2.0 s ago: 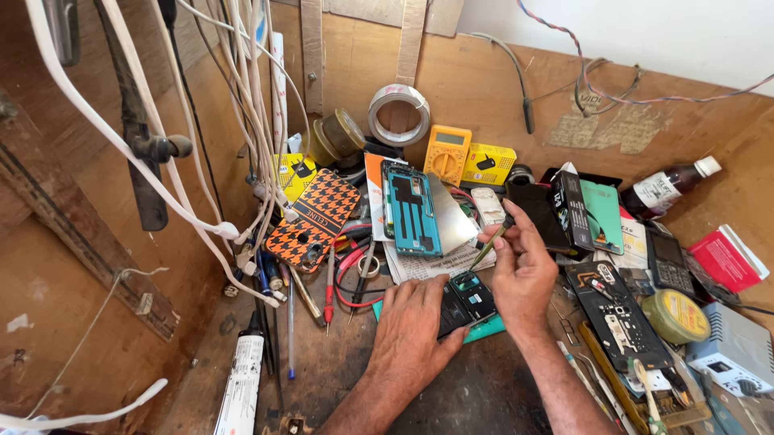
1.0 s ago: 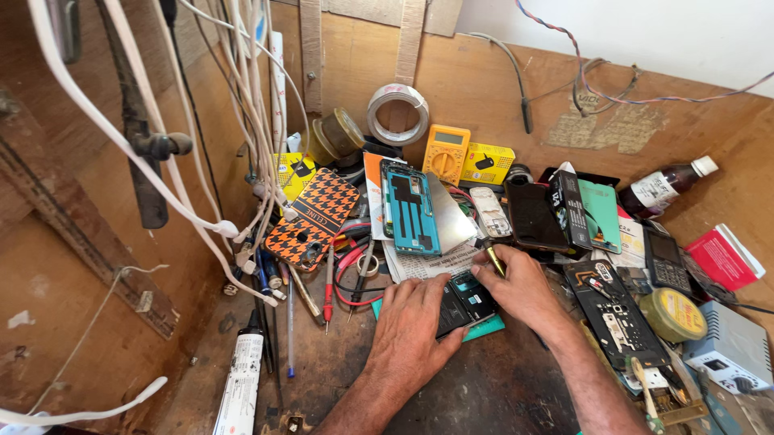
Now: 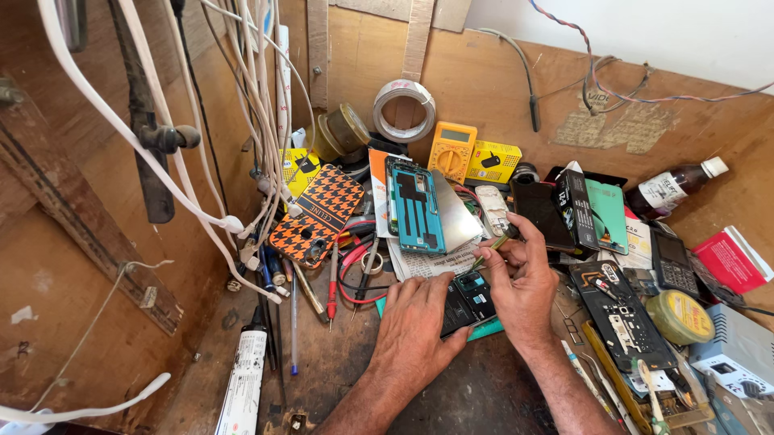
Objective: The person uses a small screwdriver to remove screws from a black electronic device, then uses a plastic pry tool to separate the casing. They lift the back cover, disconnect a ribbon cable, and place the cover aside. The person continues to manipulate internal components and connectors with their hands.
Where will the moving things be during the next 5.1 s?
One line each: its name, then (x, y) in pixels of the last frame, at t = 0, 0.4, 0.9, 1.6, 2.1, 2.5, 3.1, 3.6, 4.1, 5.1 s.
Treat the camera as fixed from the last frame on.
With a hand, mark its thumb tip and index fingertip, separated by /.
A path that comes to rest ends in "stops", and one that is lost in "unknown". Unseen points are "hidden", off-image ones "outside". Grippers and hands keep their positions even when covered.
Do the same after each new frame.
right hand: (485, 250)/(509, 216) (469, 255)/(497, 216) (477, 256)/(498, 215) (475, 253)/(498, 214) (486, 238)/(502, 211) (484, 236)/(497, 205) (485, 238)/(502, 208) (493, 240)/(505, 204) (481, 242)/(500, 206) (479, 255)/(502, 216)

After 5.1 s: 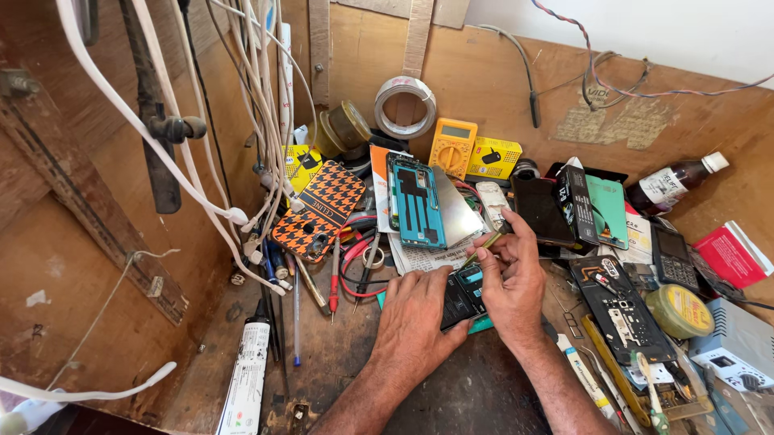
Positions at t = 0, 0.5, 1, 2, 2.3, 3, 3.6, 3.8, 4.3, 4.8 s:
right hand: (481, 249)/(503, 210) (462, 251)/(489, 213) (466, 255)/(482, 215) (476, 249)/(491, 212) (472, 240)/(485, 207) (477, 235)/(487, 203) (468, 243)/(473, 210) (462, 239)/(470, 204) (474, 235)/(478, 200) (474, 241)/(479, 204)

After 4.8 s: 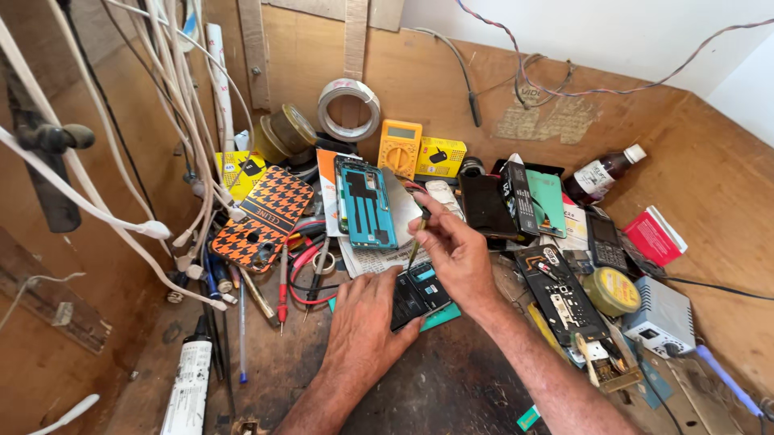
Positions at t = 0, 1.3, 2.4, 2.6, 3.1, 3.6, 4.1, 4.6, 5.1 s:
small yellow-green screwdriver: (417, 237) (524, 280) (518, 288) stops
opened black smartphone: (415, 294) (418, 292) (465, 259) (469, 258) (463, 258) (465, 259) (465, 260) (473, 260) (406, 302)
left hand: (417, 325)/(395, 266) (413, 330)/(388, 274) (443, 268)/(461, 255) (444, 269)/(458, 261) (451, 278)/(464, 259) (451, 281)/(466, 258) (453, 284)/(470, 260) (450, 269)/(472, 250) (408, 302)/(408, 265)
right hand: (417, 238)/(420, 202) (522, 285)/(561, 256) (516, 291)/(548, 264) stops

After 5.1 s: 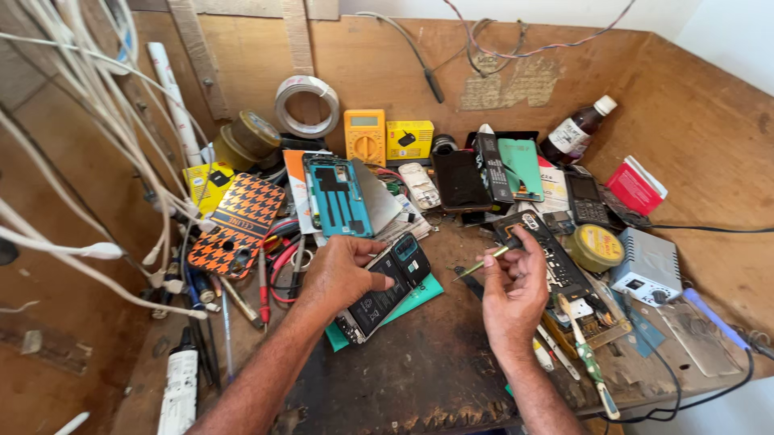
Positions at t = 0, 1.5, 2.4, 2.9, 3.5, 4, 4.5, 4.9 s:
small yellow-green screwdriver: (491, 256) (422, 250) (405, 248) (469, 222) (471, 238) (428, 295) (425, 301) (417, 299)
opened black smartphone: (383, 288) (386, 273) (385, 276) (389, 273) stops
left hand: (384, 287)/(382, 250) (394, 309)/(363, 267) (396, 312)/(365, 272) (395, 309)/(363, 270) (393, 305)/(364, 278) stops
right hand: (489, 259)/(516, 229) (405, 261)/(413, 255) (400, 259)/(412, 255) (460, 228)/(466, 241) (490, 255)/(478, 241) (428, 304)/(426, 288) (423, 303)/(418, 287) (419, 303)/(416, 290)

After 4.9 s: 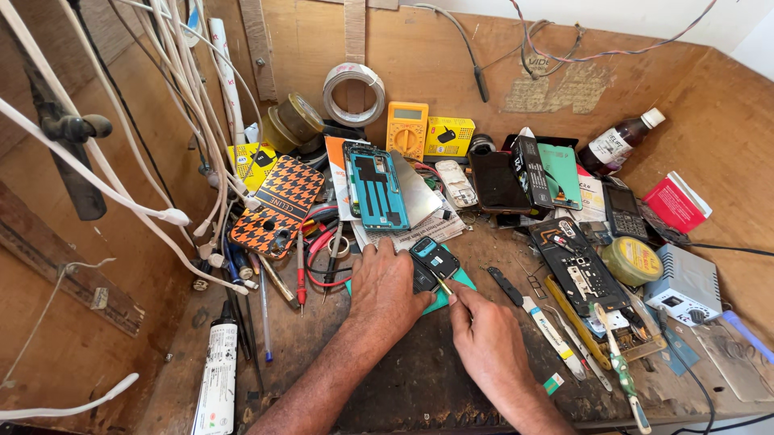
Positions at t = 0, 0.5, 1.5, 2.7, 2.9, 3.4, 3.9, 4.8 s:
small yellow-green screwdriver: (451, 292) (448, 291) (449, 289) (465, 208) (459, 212) stops
left hand: (428, 301)/(404, 271) (430, 300)/(407, 268) (432, 298)/(420, 270) stops
right hand: (454, 297)/(450, 284) (452, 301)/(450, 278) (454, 296)/(452, 275) (462, 207)/(482, 178) (455, 211)/(477, 177) (442, 213)/(458, 178) (446, 219)/(448, 189) (445, 223)/(462, 177)

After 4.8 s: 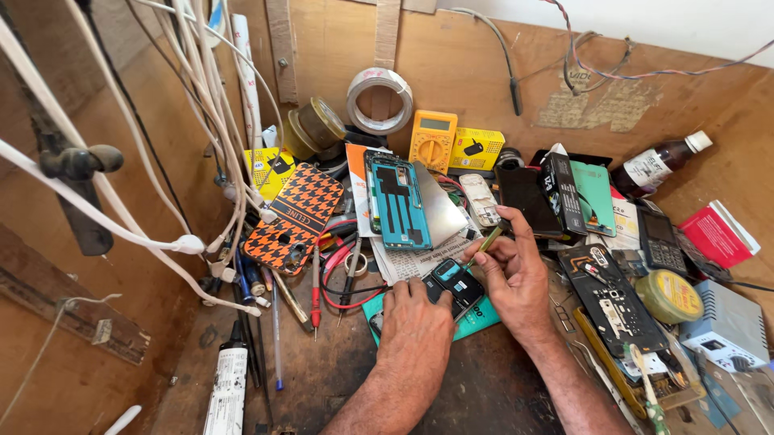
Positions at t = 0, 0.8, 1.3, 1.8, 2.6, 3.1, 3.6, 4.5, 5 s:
small yellow-green screwdriver: (487, 243) (488, 241) (488, 242) (488, 241) (486, 242) (489, 239) (491, 239) (527, 340) (487, 334)
right hand: (476, 257)/(499, 208) (469, 253)/(497, 207) (478, 254)/(500, 206) (473, 252)/(497, 206) (475, 255)/(497, 204) (474, 252)/(497, 205) (475, 250)/(499, 202) (526, 352)/(530, 334) (482, 338)/(480, 315)

